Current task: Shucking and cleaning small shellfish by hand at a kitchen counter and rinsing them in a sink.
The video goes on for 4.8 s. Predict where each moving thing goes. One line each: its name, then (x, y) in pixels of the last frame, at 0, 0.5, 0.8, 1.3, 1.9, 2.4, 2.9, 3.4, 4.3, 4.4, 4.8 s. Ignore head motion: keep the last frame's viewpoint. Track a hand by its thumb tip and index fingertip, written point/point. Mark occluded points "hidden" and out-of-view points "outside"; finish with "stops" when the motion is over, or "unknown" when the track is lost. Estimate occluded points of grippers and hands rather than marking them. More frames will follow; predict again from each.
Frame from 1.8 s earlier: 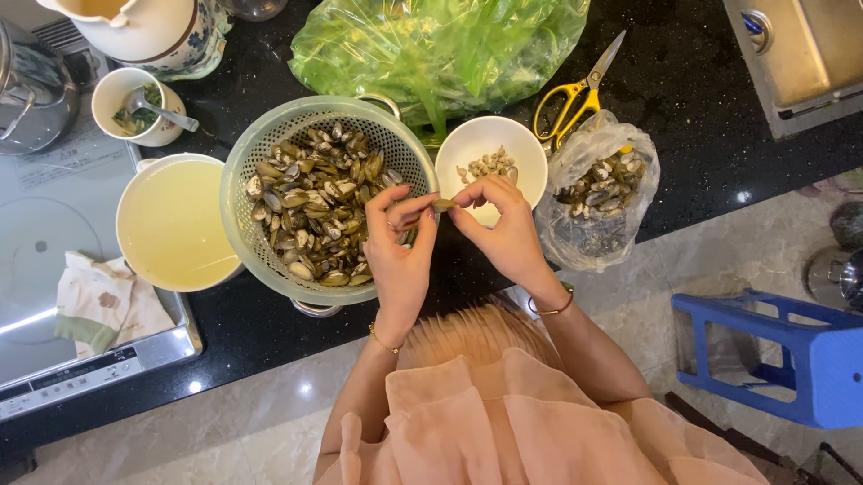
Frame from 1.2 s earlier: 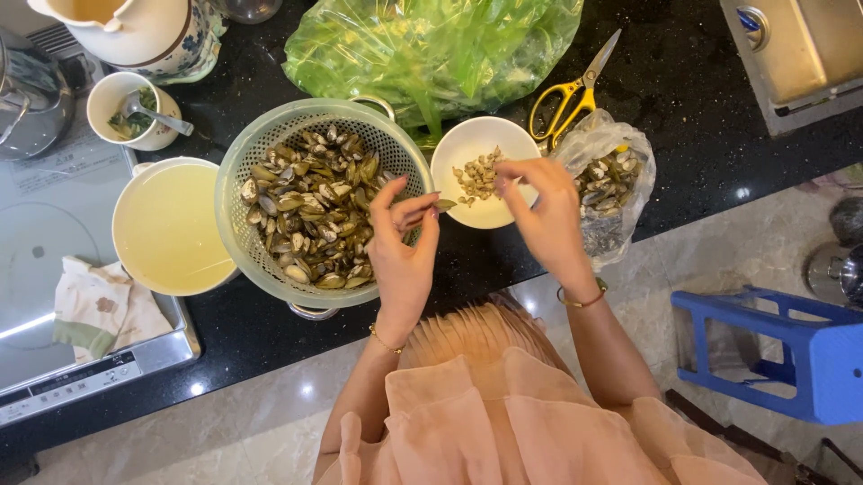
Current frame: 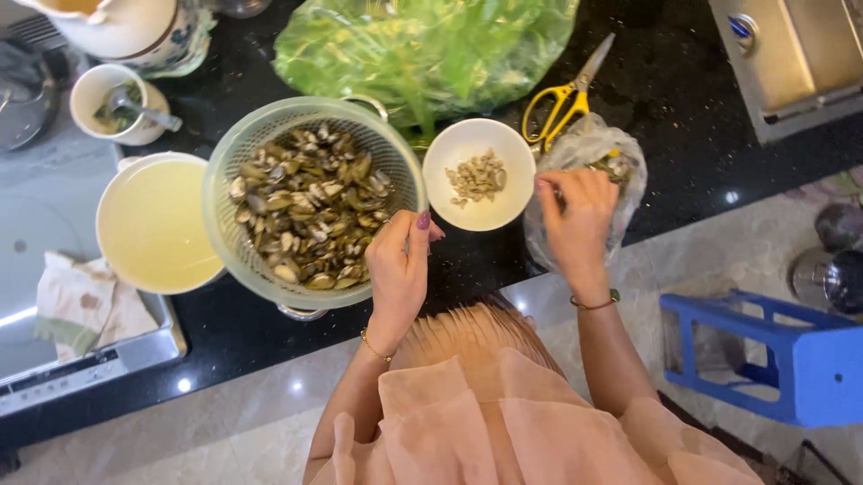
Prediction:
small open clam with pale interior: hidden hidden hidden (385, 183) (414, 198) (430, 200) (437, 198) (432, 201) hidden hidden hidden
left hand: (422, 215)/(431, 233) (358, 229)/(331, 212) (357, 230)/(354, 233) (377, 217)/(340, 184) (413, 213)/(386, 180) (430, 219)/(407, 172) (434, 217)/(408, 166) (427, 219)/(400, 170) (472, 222)/(473, 218) (470, 218)/(472, 217) (423, 219)/(431, 232)
right hand: (542, 181)/(545, 178) (357, 157)/(339, 138) (356, 158)/(355, 149) (408, 205)/(404, 197) (435, 217)/(435, 196) (444, 214)/(438, 193) (453, 210)/(453, 197) (496, 167)/(493, 147) (573, 202)/(578, 190) (572, 201)/(580, 185) (483, 180)/(486, 168)

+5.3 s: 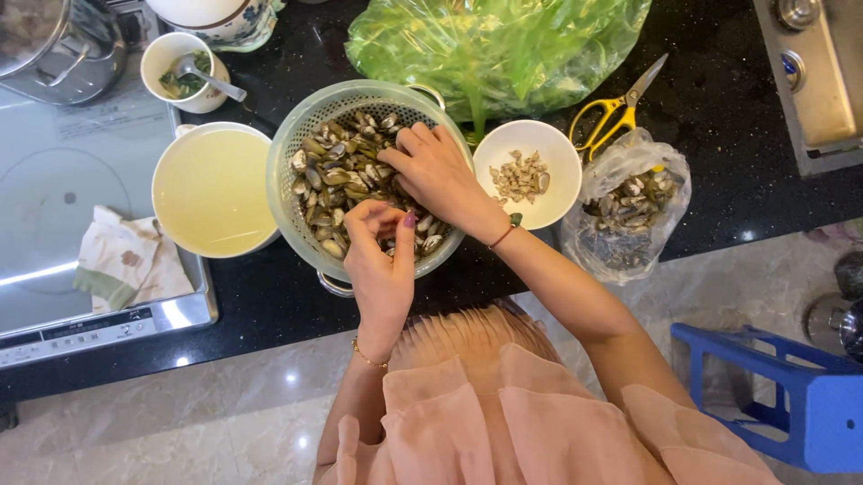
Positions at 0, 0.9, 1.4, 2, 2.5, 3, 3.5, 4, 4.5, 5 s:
small brown clam: hidden hidden hidden hidden hidden hidden (462, 187) (493, 192) (513, 199) (522, 214)
left hand: (408, 217)/(388, 207) (424, 211)/(420, 208) (430, 213)/(423, 209) (433, 220)/(429, 215) (368, 206)/(369, 205) (386, 204)/(377, 188) (440, 201)/(427, 176) (479, 203)/(464, 178) (501, 201)/(491, 175) (508, 216)/(501, 186)
right hand: (399, 177)/(383, 157) (391, 176)/(390, 161) (391, 165)/(393, 158) (409, 173)/(413, 168) (415, 179)/(415, 171) (420, 178)/(422, 172) (468, 197)/(472, 178) (498, 202)/(500, 186) (637, 205)/(640, 193) (528, 223)/(532, 212)

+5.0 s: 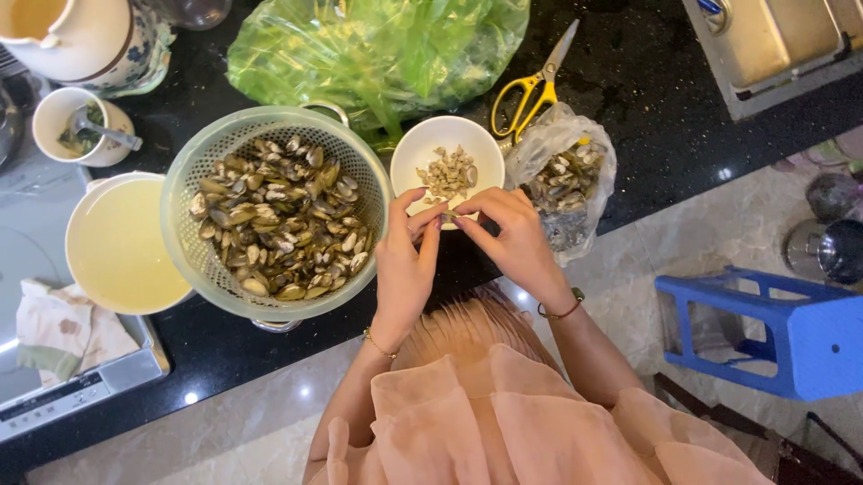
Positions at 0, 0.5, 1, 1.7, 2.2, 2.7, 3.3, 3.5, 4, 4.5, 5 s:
left hand: (435, 220)/(422, 192) (406, 225)/(389, 209) (396, 219)/(397, 212) (406, 216)/(408, 208) (412, 213)/(414, 203) (413, 213)/(416, 202) (339, 228)/(349, 220) (309, 245)/(325, 232) (327, 244)/(353, 242) (342, 218)/(409, 217) (355, 232)/(369, 266)
right hand: (458, 223)/(460, 212) (461, 153)/(460, 143) (459, 167)/(469, 168) (605, 164)/(600, 170) (575, 177)/(581, 167) (566, 177)/(571, 173) (477, 155)/(479, 140) (447, 141)/(444, 131) (461, 137)/(462, 134) (576, 173)/(580, 168) (413, 174)/(422, 171)

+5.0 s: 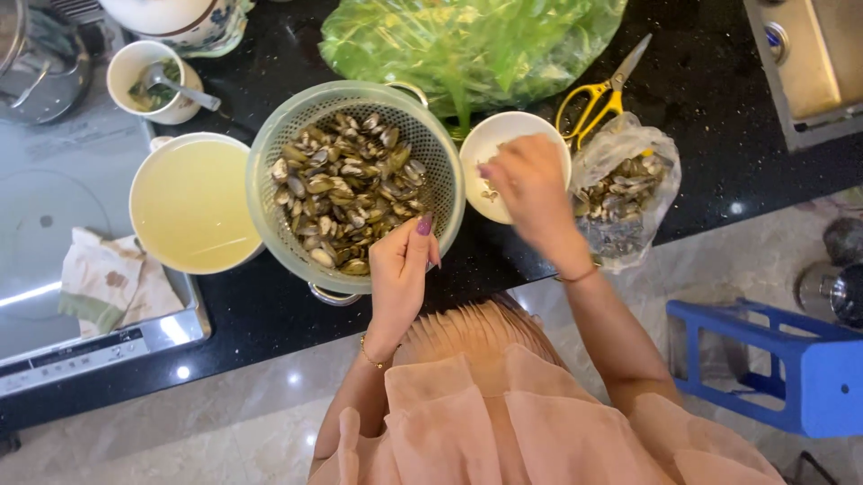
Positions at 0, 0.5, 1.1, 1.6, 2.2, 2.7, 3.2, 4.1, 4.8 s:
small olive-brown clam: hidden hidden hidden (447, 205) (486, 211) (486, 208) (479, 206) hidden hidden
left hand: (424, 222)/(430, 257) (374, 238)/(379, 241) (392, 230)/(383, 221) (430, 211)/(421, 176) (471, 216)/(458, 180) (472, 215)/(467, 184) (462, 210)/(457, 177) (519, 231)/(517, 205) (436, 230)/(424, 223)
right hand: (482, 171)/(492, 169) (367, 171)/(358, 158) (374, 168)/(374, 160) (466, 208)/(459, 212) (505, 213)/(493, 207) (491, 215)/(494, 206) (530, 181)/(530, 155) (629, 215)/(638, 197) (536, 190)/(538, 195)

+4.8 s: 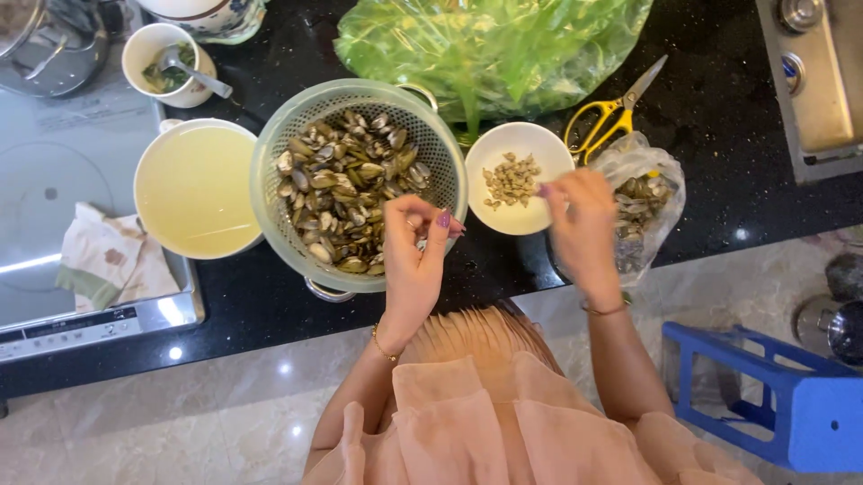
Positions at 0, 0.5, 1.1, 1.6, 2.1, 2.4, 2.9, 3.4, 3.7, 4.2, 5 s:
small grey-brown clam: hidden hidden (421, 176) (461, 185) (478, 186) (493, 187) (575, 208) hidden hidden hidden hidden
left hand: (442, 217)/(431, 209) (353, 221)/(375, 242) (412, 205)/(385, 166) (446, 203)/(430, 166) (465, 198)/(444, 165) (480, 198)/(460, 164) (542, 223)/(531, 182) (506, 203)/(503, 227) (440, 209)/(433, 210) (393, 219)/(382, 200) (408, 204)/(389, 177)
right hand: (545, 188)/(547, 193) (390, 168)/(402, 163) (439, 182)/(441, 178) (467, 196)/(471, 185) (512, 187)/(511, 179) (540, 178)/(540, 156) (585, 210)/(582, 201) (629, 199)/(628, 195) (508, 177)/(518, 184) (420, 137)/(406, 121) (441, 178)/(445, 174)

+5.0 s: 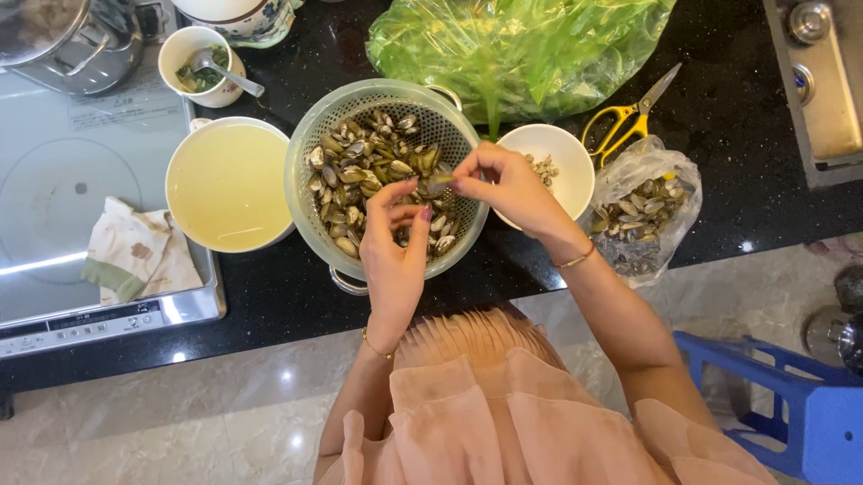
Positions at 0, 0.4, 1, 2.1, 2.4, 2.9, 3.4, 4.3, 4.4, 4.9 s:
small olive clam shell: (441, 179) (518, 218) hidden hidden hidden hidden hidden hidden hidden hidden
small grey-brown clam: hidden hidden hidden hidden hidden hidden (434, 180) (483, 196) (488, 200) (513, 202)
left hand: (425, 211)/(408, 184) (493, 219)/(489, 216) (552, 231)/(565, 223) (435, 223)/(447, 232) (436, 218)/(437, 215) (417, 207)/(408, 194) (423, 200)/(399, 163) (473, 208)/(479, 184) (477, 209)/(484, 186) (499, 210)/(506, 189)
right hand: (457, 187)/(460, 182) (533, 228)/(536, 226) (664, 233)/(671, 229) (438, 176)/(428, 158) (435, 168)/(440, 164) (446, 164)/(453, 158) (447, 182)/(451, 177) (492, 213)/(497, 191) (497, 216)/(502, 195) (520, 222)/(527, 212)

